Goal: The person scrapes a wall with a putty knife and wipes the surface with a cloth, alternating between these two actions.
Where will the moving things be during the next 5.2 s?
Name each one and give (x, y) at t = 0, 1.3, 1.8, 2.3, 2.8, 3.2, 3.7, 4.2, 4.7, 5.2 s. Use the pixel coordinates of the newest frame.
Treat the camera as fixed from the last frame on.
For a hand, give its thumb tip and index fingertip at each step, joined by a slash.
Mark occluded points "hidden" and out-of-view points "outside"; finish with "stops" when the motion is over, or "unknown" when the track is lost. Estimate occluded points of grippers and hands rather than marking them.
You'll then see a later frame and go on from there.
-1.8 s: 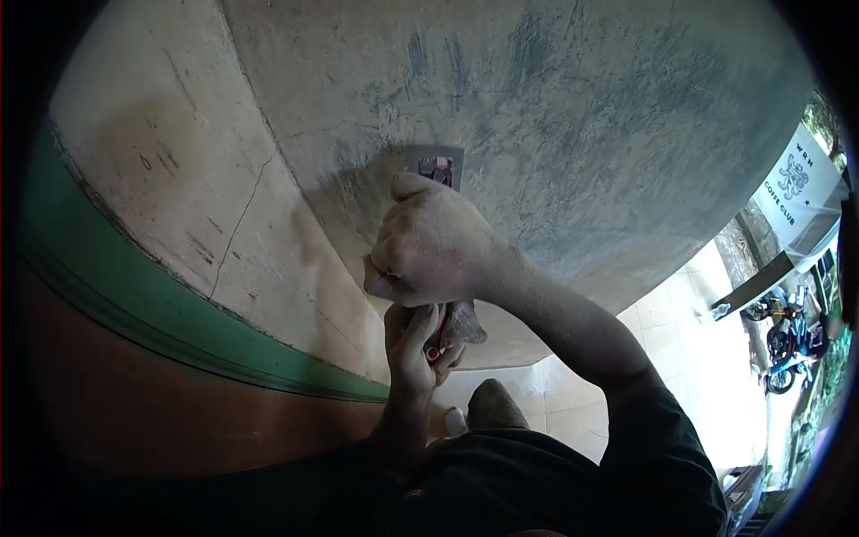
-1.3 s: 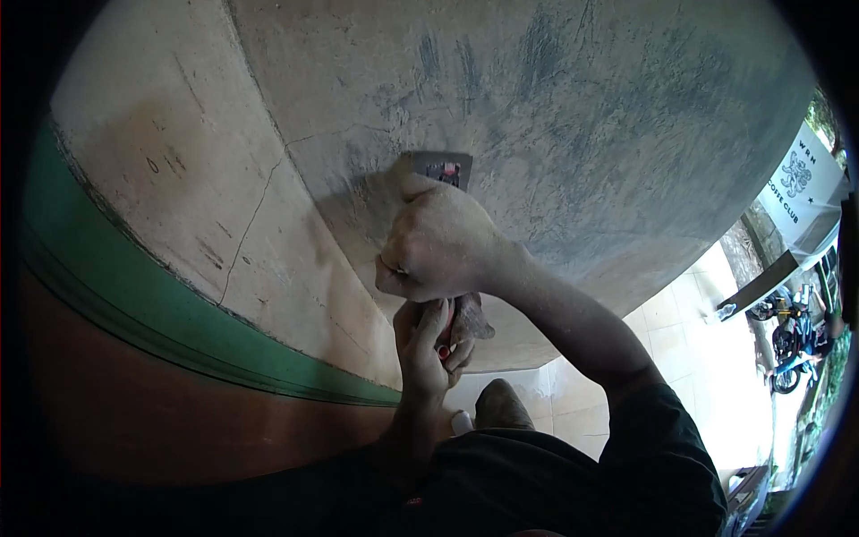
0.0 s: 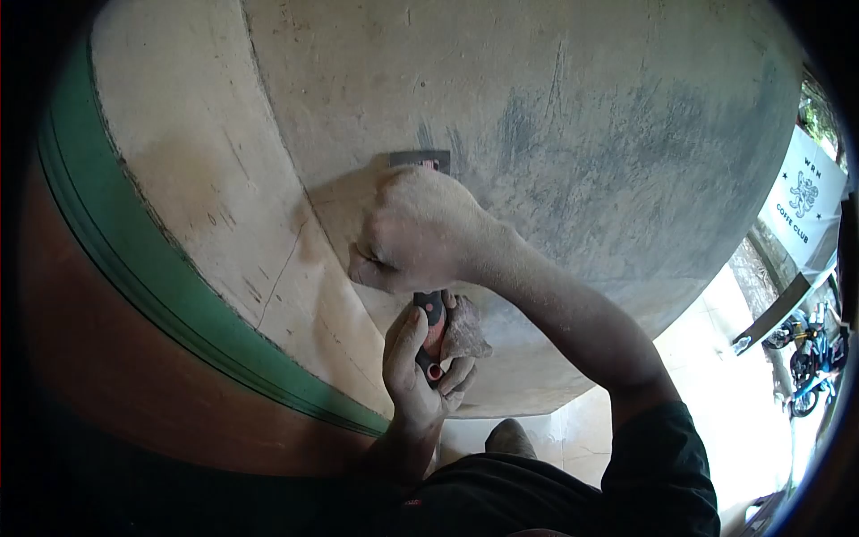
putty knife with black and orange handle: (425, 262) (404, 219) (437, 377) (477, 438) (526, 434) (479, 370) (449, 286) (452, 262) (464, 275) (455, 268)
small brownish cloth: (464, 329) (442, 292) (477, 405) (491, 437) (503, 466) (471, 436) (444, 371) (443, 363) (452, 380) (437, 360)
left hand: (413, 311)/(451, 301) (392, 264)/(422, 259) (452, 409)/(461, 398) (485, 456)/(486, 446) (480, 470)/(488, 458) (489, 349)/(455, 333) (480, 225)/(429, 232) (486, 195)/(443, 215) (491, 207)/(456, 222) (489, 192)/(457, 209)
right hand: (365, 245)/(403, 245) (331, 196)/(386, 202) (467, 432)/(463, 367) (474, 470)/(479, 438) (512, 470)/(510, 441) (502, 402)/(493, 342) (471, 317)/(462, 255) (476, 300)/(473, 231) (464, 315)/(467, 240) (455, 330)/(464, 247)

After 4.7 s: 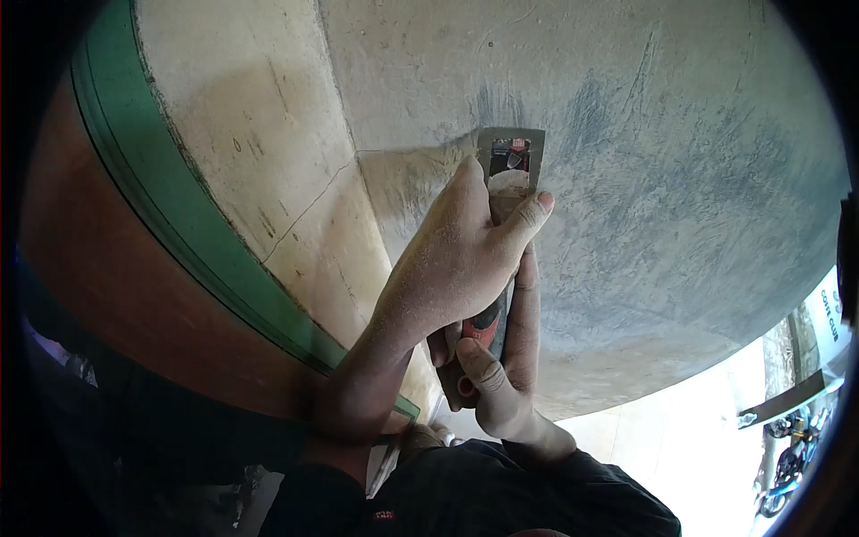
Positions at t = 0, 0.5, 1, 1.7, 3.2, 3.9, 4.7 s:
putty knife with black and orange handle: (494, 262) (485, 251) (484, 243) (474, 236) (483, 238) (488, 249) (399, 287)
small brownish cloth: (447, 372) (437, 346) (429, 338) (420, 333) (441, 330) (436, 270) hidden
left hand: (542, 194)/(501, 203) (543, 176)/(505, 188) (536, 169)/(499, 179) (536, 152)/(500, 171) (533, 162)/(509, 168) (481, 399)/(455, 264) (375, 361)/(380, 293)
right hand: (480, 306)/(508, 224) (463, 320)/(502, 231) (468, 314)/(518, 219) (451, 296)/(511, 199) (467, 299)/(513, 212) (494, 298)/(495, 237) (360, 292)/(365, 263)

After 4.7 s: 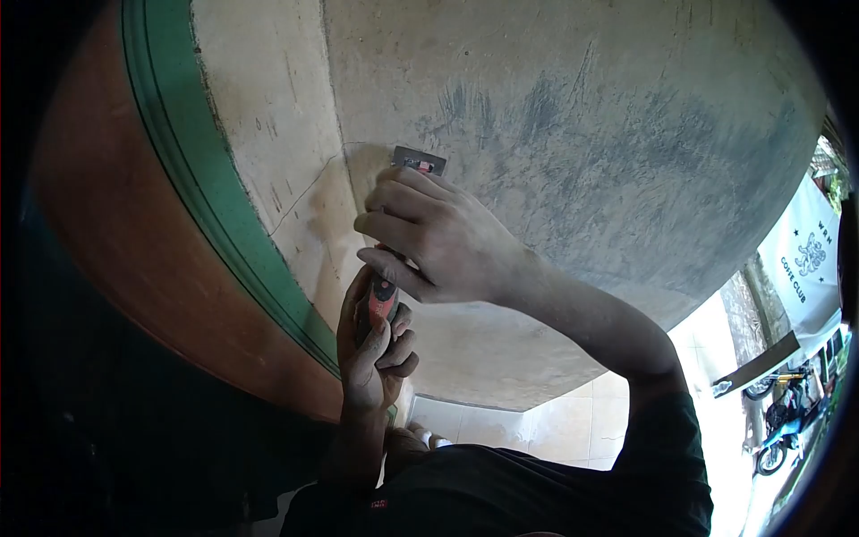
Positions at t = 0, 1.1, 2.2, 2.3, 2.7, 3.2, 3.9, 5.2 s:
putty knife with black and orange handle: (397, 248) (380, 196) (392, 229) (388, 221) (409, 226) (423, 218) (466, 180) (404, 225)
small brownish cloth: hidden (378, 274) (396, 301) (385, 293) (407, 285) (438, 274) (479, 241) (420, 276)
left hand: (380, 317)/(373, 264) (343, 254)/(367, 275) (377, 286)/(392, 301) (366, 281)/(382, 295) (397, 285)/(413, 311) (407, 273)/(417, 305) (451, 225)/(452, 268) (383, 282)/(411, 303)
right hand: (369, 250)/(371, 226) (330, 187)/(376, 192) (355, 217)/(393, 219) (354, 214)/(389, 215) (375, 234)/(401, 234) (378, 217)/(406, 213) (420, 179)/(461, 182) (360, 222)/(398, 218)

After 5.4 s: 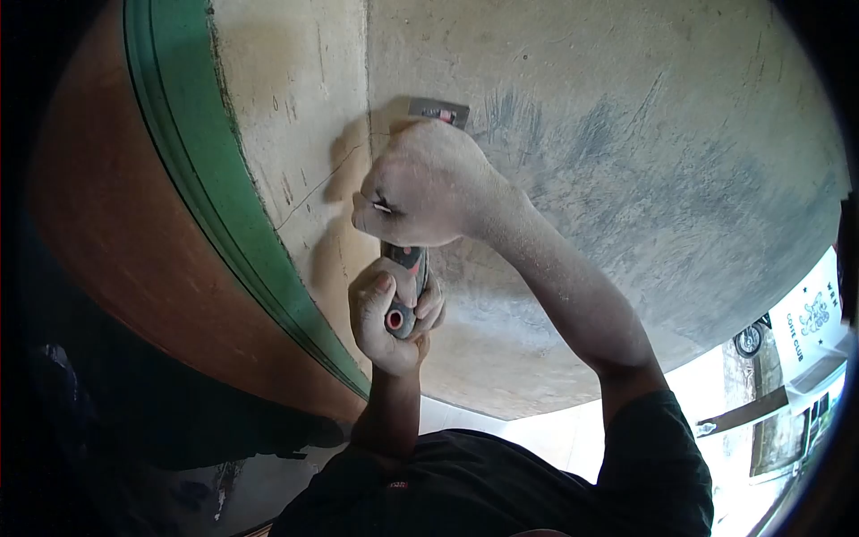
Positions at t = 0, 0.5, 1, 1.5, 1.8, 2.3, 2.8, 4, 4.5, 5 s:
putty knife with black and orange handle: (416, 212) (410, 206) (416, 212) (419, 188) (426, 221) (426, 197) (435, 228) (416, 199) (427, 226) (430, 214)
left hand: (377, 277)/(404, 303) (367, 273)/(394, 299) (378, 275)/(411, 285) (386, 274)/(402, 294) (393, 290)/(414, 318) (391, 272)/(406, 300) (409, 301)/(426, 320) (379, 272)/(403, 299) (399, 291)/(414, 316) (396, 281)/(410, 313)
right hand: (376, 209)/(416, 214) (369, 196)/(407, 203) (373, 204)/(408, 208) (380, 184)/(416, 194) (386, 218)/(417, 226) (386, 193)/(416, 202) (392, 226)/(429, 228) (376, 191)/(407, 199) (382, 212)/(418, 218) (392, 209)/(422, 212)

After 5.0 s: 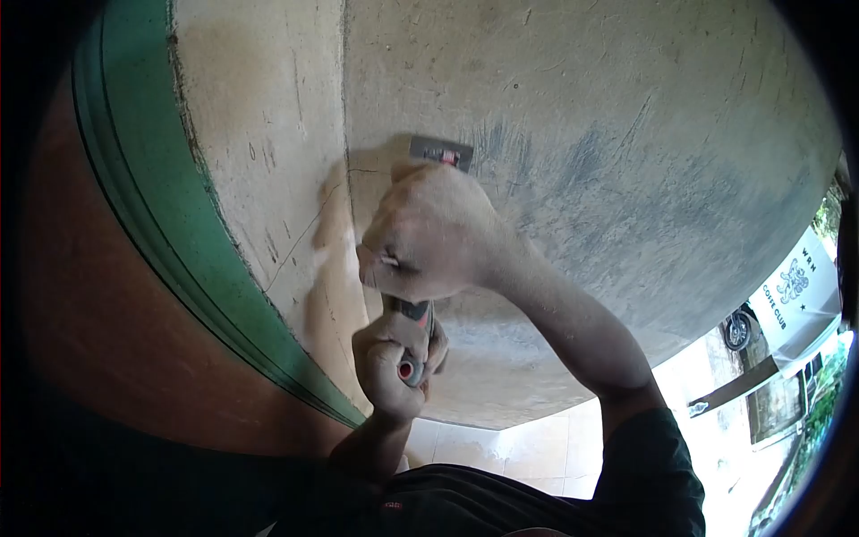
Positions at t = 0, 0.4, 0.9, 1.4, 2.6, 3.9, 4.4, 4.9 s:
putty knife with black and orange handle: (421, 256) (403, 246) (412, 271) (401, 249) (413, 273) (399, 251) (406, 272) (395, 243)
left hand: (395, 330)/(413, 359) (375, 321)/(400, 348) (397, 348)/(413, 368) (379, 330)/(398, 357) (401, 346)/(411, 371) (386, 324)/(396, 357) (394, 338)/(406, 364) (380, 321)/(392, 350)
right hand: (380, 254)/(412, 253) (355, 238)/(396, 249) (363, 258)/(403, 260) (355, 242)/(396, 252) (368, 268)/(402, 267) (347, 241)/(389, 250) (363, 270)/(404, 270) (344, 236)/(390, 245)

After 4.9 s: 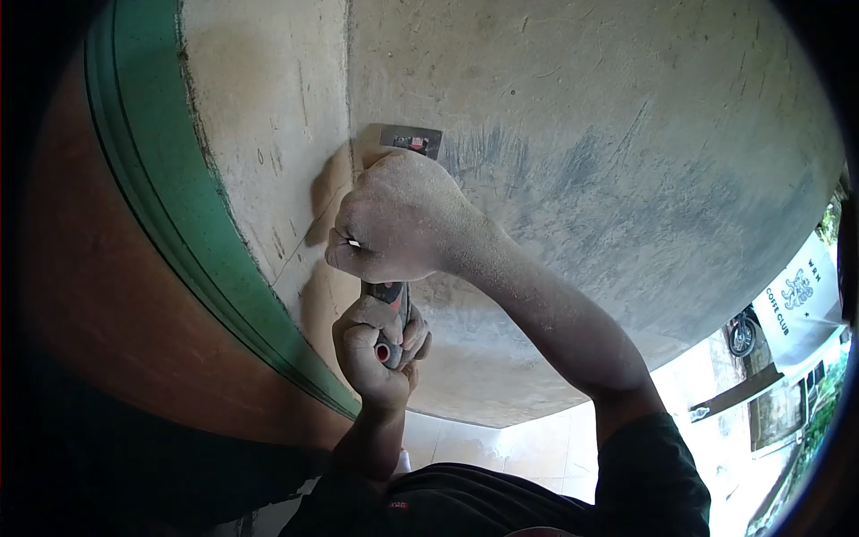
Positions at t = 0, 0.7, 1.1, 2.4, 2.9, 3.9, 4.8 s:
putty knife with black and orange handle: (395, 242) (396, 240) (396, 261) (380, 245) (404, 279) (390, 275) (378, 244)
left hand: (379, 315)/(390, 344) (381, 325)/(400, 348) (381, 330)/(396, 357) (361, 321)/(377, 345) (391, 344)/(402, 367) (371, 334)/(387, 357) (359, 317)/(372, 340)
right hand: (347, 235)/(391, 244) (351, 241)/(391, 251) (351, 258)/(389, 261) (336, 234)/(367, 245) (361, 269)/(392, 275) (345, 263)/(378, 266) (334, 243)/(373, 251)

